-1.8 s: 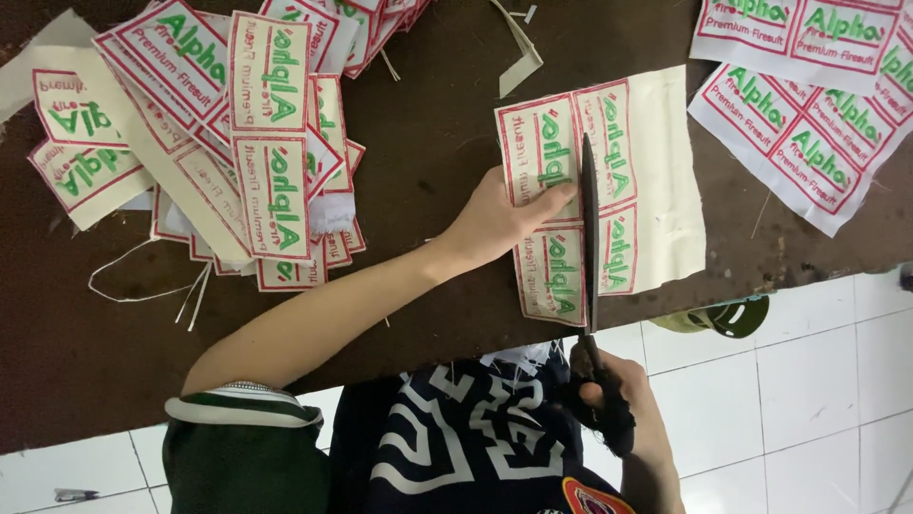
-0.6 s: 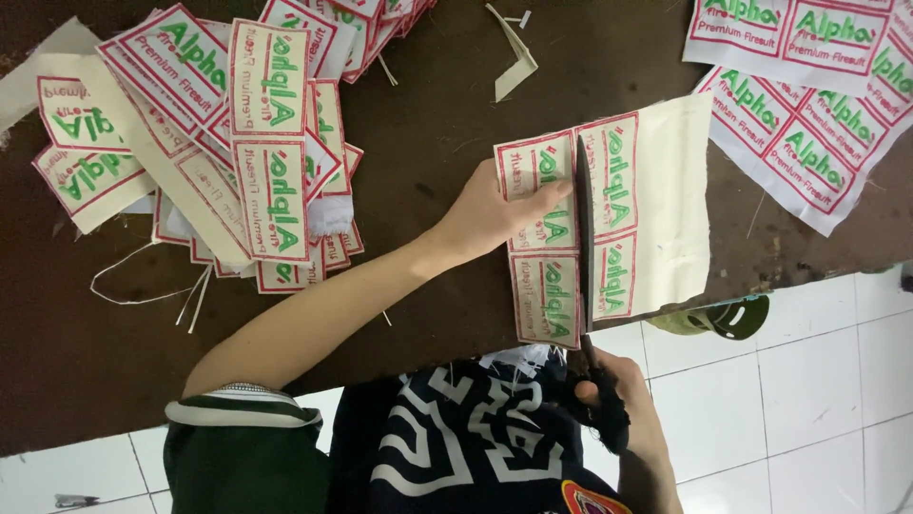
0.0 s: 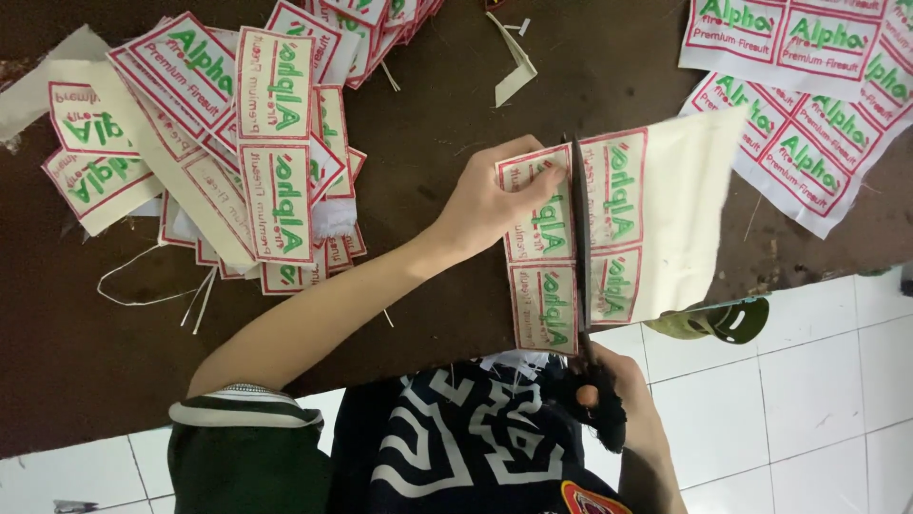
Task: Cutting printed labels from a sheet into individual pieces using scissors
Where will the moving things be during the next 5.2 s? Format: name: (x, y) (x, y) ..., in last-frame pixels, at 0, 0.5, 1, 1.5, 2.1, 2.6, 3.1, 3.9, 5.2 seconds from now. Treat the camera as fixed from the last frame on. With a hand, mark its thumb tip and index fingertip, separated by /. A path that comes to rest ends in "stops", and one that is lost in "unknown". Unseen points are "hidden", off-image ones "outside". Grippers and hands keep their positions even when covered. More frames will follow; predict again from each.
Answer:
large black scissors: (583, 317) (583, 315) (582, 316) (585, 314) (583, 312) (578, 310) (584, 313) (626, 324) (585, 331)
printed Alpha label piece: (613, 228) (616, 230) (612, 233) (615, 243) (663, 241) (663, 241) (663, 241) (645, 231) (551, 132)
two-label Alpha strip: hidden hidden hidden hidden (540, 263) (446, 203) (331, 130) stops
right hand: (589, 394)/(550, 356) (583, 383)/(552, 365) (582, 387)/(549, 358) (585, 384)/(551, 371) (578, 377)/(560, 376) (572, 377)/(587, 387) (588, 383)/(586, 388) (653, 379)/(619, 410) (613, 422)/(570, 401)

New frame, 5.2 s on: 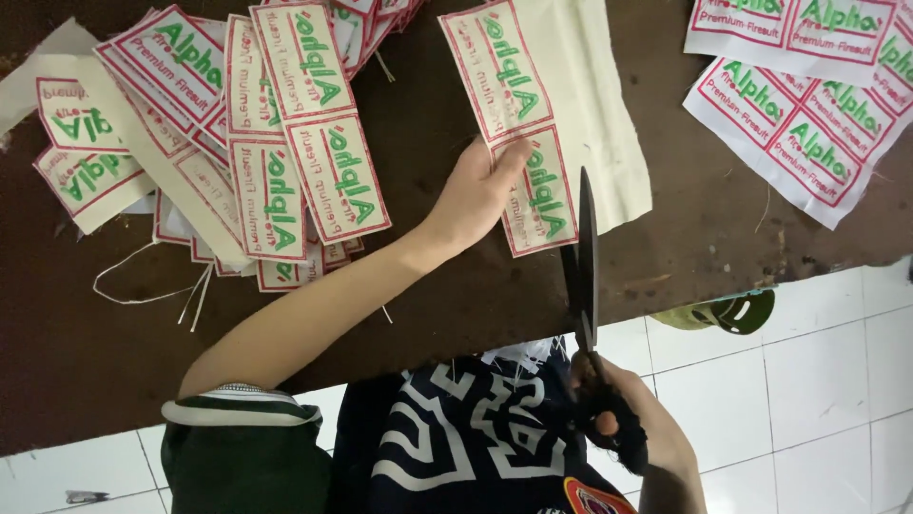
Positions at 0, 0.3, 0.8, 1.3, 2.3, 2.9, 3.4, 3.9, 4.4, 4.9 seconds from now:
printed Alpha label piece: (549, 121) (545, 125) (544, 124) (554, 120) (564, 129) (579, 158) (579, 151) (589, 179) (592, 186) (591, 187)
left hand: (528, 140)/(542, 110) (527, 143)/(537, 101) (528, 143)/(537, 144) (541, 151)/(549, 114) (554, 177)/(556, 176) (568, 210)/(578, 194) (570, 208)/(559, 215) (571, 202)/(582, 186) (573, 214)/(584, 185) (571, 210)/(582, 188)
right hand: (613, 419)/(570, 396) (609, 410)/(580, 398) (608, 408)/(591, 399) (594, 396)/(598, 396) (587, 395)/(586, 400) (577, 404)/(579, 397) (583, 393)/(586, 398) (595, 405)/(584, 395) (592, 396)/(577, 396) (583, 393)/(585, 398)

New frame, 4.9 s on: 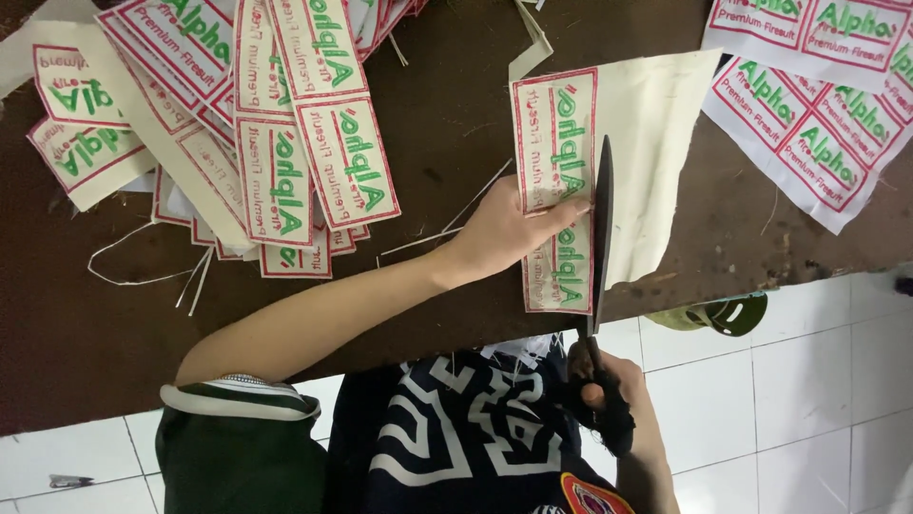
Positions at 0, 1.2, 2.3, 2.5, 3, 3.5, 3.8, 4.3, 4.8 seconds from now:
large black scissors: (593, 314) (593, 317) (585, 304) stops
printed Alpha label piece: (606, 183) (602, 212) (589, 212) (589, 213) (594, 226) (585, 226) (585, 227) (543, 260) (544, 262)
left hand: (586, 205)/(597, 184) (584, 187)/(589, 200) (579, 170)/(529, 197) (577, 146)/(548, 167) (577, 164)/(563, 179) (574, 161)/(557, 181) (576, 164)/(560, 181) (581, 182)/(566, 200) (585, 186)/(566, 204)
right hand: (588, 390)/(587, 395) (583, 392)/(585, 396) (576, 378)/(587, 387) (577, 378)/(589, 385) (584, 377)/(581, 378) (572, 368)/(571, 379) (593, 386)/(564, 372) (601, 386)/(554, 367) (594, 375)/(561, 372)

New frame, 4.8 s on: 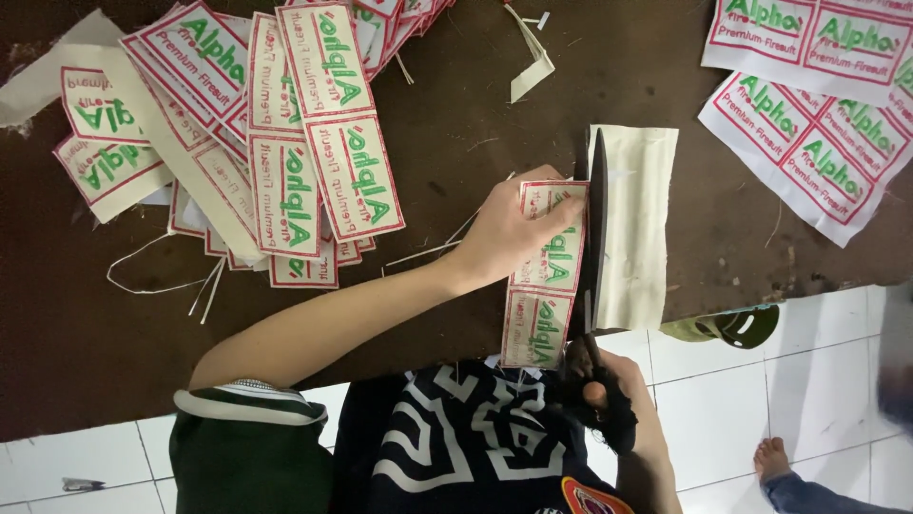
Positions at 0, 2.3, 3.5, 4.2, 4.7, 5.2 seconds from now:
large black scissors: (589, 311) (651, 313) (597, 330) (591, 314) (584, 304) (584, 307)
printed Alpha label piece: (544, 274) (577, 166) (548, 148) (560, 194) (540, 202) (540, 203)
left hand: (583, 200)/(565, 218) (512, 207)/(534, 215) (547, 136)/(553, 137) (552, 197)/(541, 194) (538, 203)/(520, 201) (537, 204)/(520, 201)
right hand: (594, 386)/(562, 383) (638, 386)/(632, 375) (608, 406)/(587, 392) (626, 407)/(581, 394) (612, 385)/(585, 380) (607, 387)/(604, 386)

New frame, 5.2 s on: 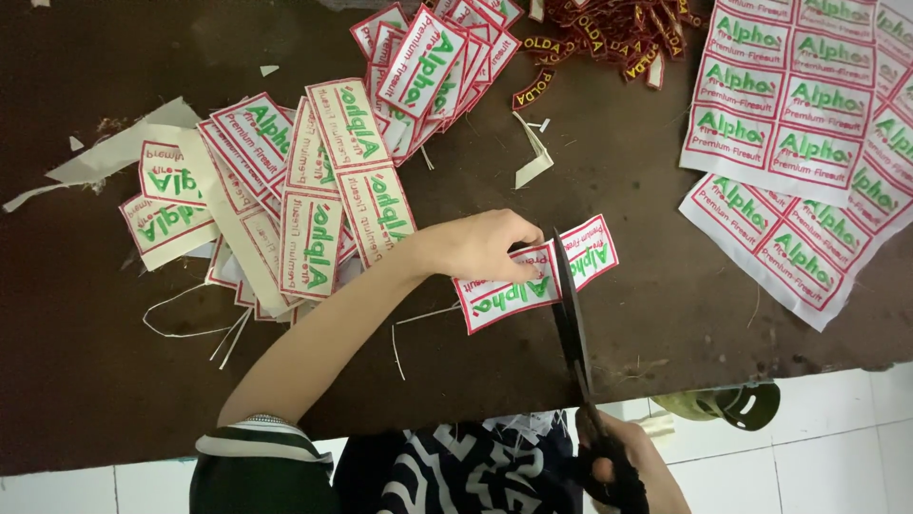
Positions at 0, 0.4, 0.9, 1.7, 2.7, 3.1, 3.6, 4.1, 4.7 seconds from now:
large black scissors: (579, 374) (578, 372) (578, 370) (579, 370) (587, 378) (582, 377) (586, 375) (581, 394) (583, 397)
printed Alpha label piece: (539, 276) (539, 275) (540, 282) (540, 276) (498, 299) (517, 280) (544, 261) (502, 236) (522, 268)
left hand: (537, 276)/(522, 273) (543, 260)/(514, 267) (555, 267)/(517, 279) (555, 266)/(521, 278) (507, 302)/(505, 290) (548, 261)/(520, 283) (573, 282)/(552, 299) (538, 268)/(520, 293) (538, 296)/(546, 310)
right hand: (600, 454)/(599, 455) (604, 448)/(594, 460) (600, 450)/(601, 455) (586, 450)/(605, 459) (630, 478)/(577, 458) (603, 456)/(579, 459) (607, 466)/(590, 459) (631, 485)/(579, 481) (629, 493)/(593, 488)

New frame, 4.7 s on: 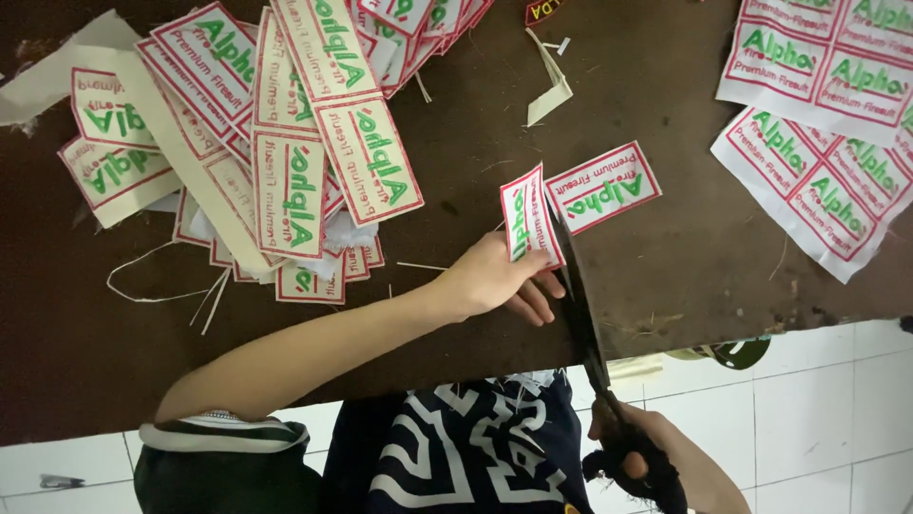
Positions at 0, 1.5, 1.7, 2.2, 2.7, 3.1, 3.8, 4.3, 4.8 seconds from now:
large black scissors: (593, 357) (595, 362) (593, 362) (593, 364) (590, 359) (605, 342) (582, 330) (575, 326) (569, 327)
printed Alpha label piece: (531, 220) (540, 242) (540, 243) (543, 242) (552, 248) (560, 207) (560, 238) (550, 233) (546, 241)
left hand: (548, 252)/(556, 266) (558, 270)/(567, 285) (561, 269)/(569, 285) (565, 272)/(571, 277) (581, 279)/(590, 285) (606, 236)/(621, 234) (586, 259)/(558, 278) (584, 262)/(583, 269) (584, 230)/(566, 255)
right hand: (643, 458)/(599, 444) (614, 439)/(616, 447) (607, 438)/(618, 450) (596, 433)/(606, 450) (575, 442)/(602, 377) (627, 452)/(573, 373) (592, 430)/(542, 349) (573, 420)/(543, 354) (575, 428)/(542, 353)

